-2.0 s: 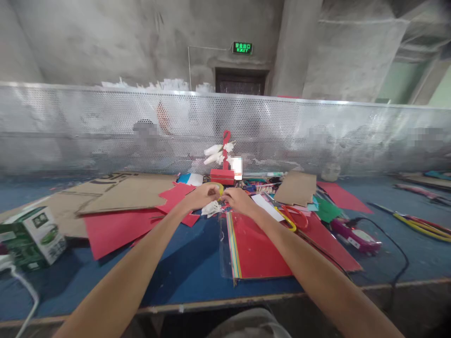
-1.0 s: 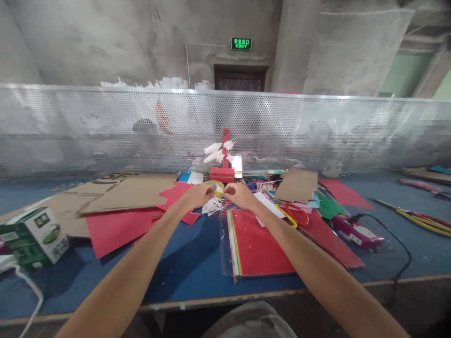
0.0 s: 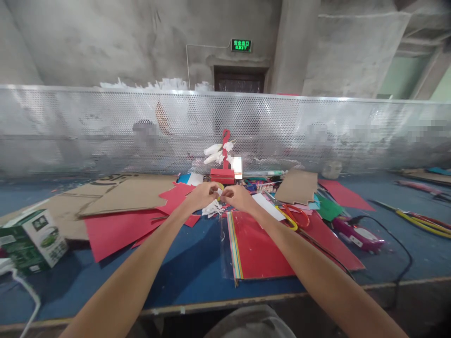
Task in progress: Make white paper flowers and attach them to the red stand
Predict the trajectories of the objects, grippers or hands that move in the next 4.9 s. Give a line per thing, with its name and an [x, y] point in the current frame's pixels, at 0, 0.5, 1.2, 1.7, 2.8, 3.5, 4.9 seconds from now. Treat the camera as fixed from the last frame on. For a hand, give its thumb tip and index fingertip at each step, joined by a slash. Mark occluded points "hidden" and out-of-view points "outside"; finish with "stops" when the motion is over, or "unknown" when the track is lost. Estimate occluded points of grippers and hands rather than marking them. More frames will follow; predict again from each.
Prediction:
left hand: [216, 195]/[221, 193] [221, 192]/[221, 192] [211, 201]/[211, 201] [212, 201]/[211, 205] [223, 196]/[223, 196] [222, 192]/[219, 194] [219, 191]/[223, 192]
right hand: [221, 199]/[222, 199] [220, 197]/[221, 198] [226, 191]/[227, 191] [225, 193]/[225, 192] [224, 190]/[225, 191] [225, 191]/[225, 190] [222, 195]/[222, 195]

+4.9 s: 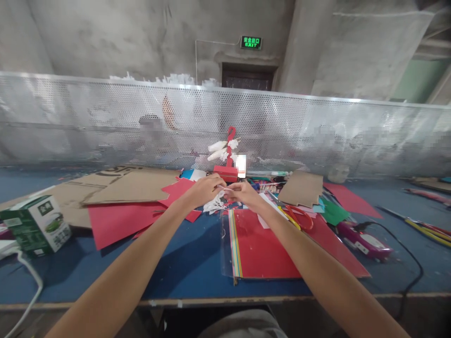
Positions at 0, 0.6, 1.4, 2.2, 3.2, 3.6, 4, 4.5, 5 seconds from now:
white paper flower on a thin stem: [222, 192] [222, 188] [222, 184] [223, 185] [224, 192] [224, 192] [224, 189] [223, 184] [223, 183]
left hand: [222, 187]/[226, 189] [227, 188]/[229, 185] [227, 186]/[226, 186] [217, 194]/[219, 190] [225, 186]/[228, 188] [223, 188]/[227, 189] [226, 188]/[232, 183] [228, 185]/[229, 185] unknown

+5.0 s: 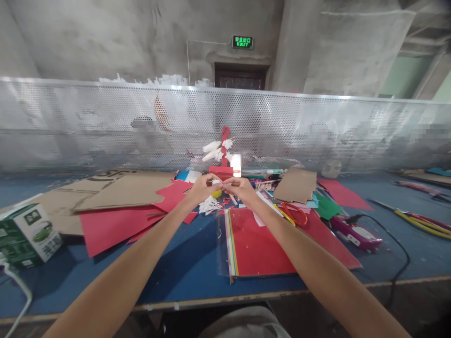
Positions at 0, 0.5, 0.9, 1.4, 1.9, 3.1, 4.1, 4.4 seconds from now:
white paper flower on a thin stem: [217, 183] [218, 188] [218, 194] [217, 199] [217, 198] [219, 192] [217, 196] [217, 197]
right hand: [223, 187]/[223, 185] [224, 189]/[225, 188] [222, 194]/[222, 192] [222, 198]/[222, 196] [222, 197]/[224, 193] [223, 192]/[226, 190] [222, 196]/[223, 192] [221, 197]/[224, 186]

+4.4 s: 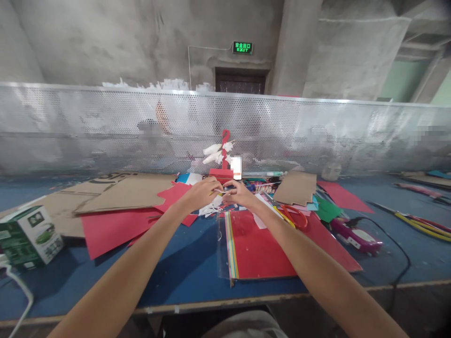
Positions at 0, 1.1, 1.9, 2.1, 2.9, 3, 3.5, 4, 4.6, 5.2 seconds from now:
white paper flower on a thin stem: [218, 199] [218, 196] [218, 197] [218, 197] [218, 198] [218, 198] [220, 189] [220, 188] [220, 188] [219, 191]
left hand: [218, 191]/[222, 192] [207, 204]/[211, 203] [213, 187]/[215, 188] [217, 189]/[220, 191] [218, 193]/[221, 194] [219, 193]/[221, 194] [227, 191]/[230, 186] [223, 188]/[225, 187] [220, 183]/[220, 186] [204, 212]/[207, 213]
right hand: [222, 199]/[224, 188] [224, 197]/[225, 195] [223, 197]/[223, 195] [223, 196]/[223, 195] [222, 195]/[222, 193] [223, 194]/[223, 193] [225, 188]/[226, 187] [226, 187]/[226, 185] [226, 186]/[226, 186] [226, 191]/[227, 191]

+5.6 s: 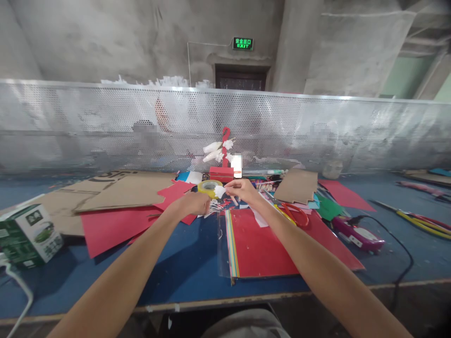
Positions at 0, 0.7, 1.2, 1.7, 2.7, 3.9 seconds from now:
narrow white paper petal: hidden hidden [215, 185] [223, 190] hidden hidden
left hand: [204, 212]/[206, 212] [205, 204]/[209, 204] [211, 185]/[213, 186] [216, 190]/[221, 193] [224, 186]/[225, 186] [199, 203]/[204, 203]

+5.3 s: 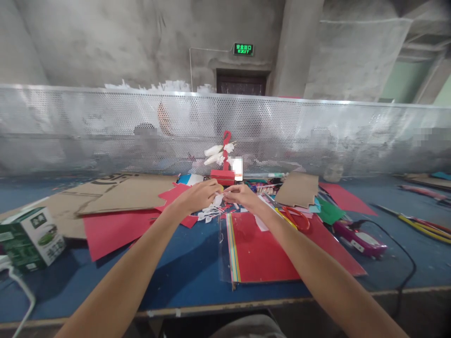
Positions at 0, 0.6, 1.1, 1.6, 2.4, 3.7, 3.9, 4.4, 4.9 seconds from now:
white paper flower on a thin stem: [218, 198] [219, 188] [217, 186] [220, 187] [219, 194] [220, 186] [220, 186] [220, 187] [220, 195]
narrow white paper petal: hidden hidden hidden hidden hidden [218, 177] [218, 176] [214, 176] [225, 189]
left hand: [215, 193]/[222, 195] [224, 188]/[226, 187] [224, 188]/[223, 188] [221, 190]/[222, 183] [200, 203]/[204, 202] [217, 184]/[216, 183] [217, 183]/[216, 183] [214, 181]/[211, 182] [221, 189]/[222, 189]
right hand: [224, 194]/[224, 194] [227, 188]/[227, 187] [226, 188]/[226, 185] [227, 188]/[229, 188] [225, 194]/[227, 193] [228, 188]/[228, 186] [227, 189]/[228, 186] [227, 189]/[229, 187] [223, 192]/[224, 192]

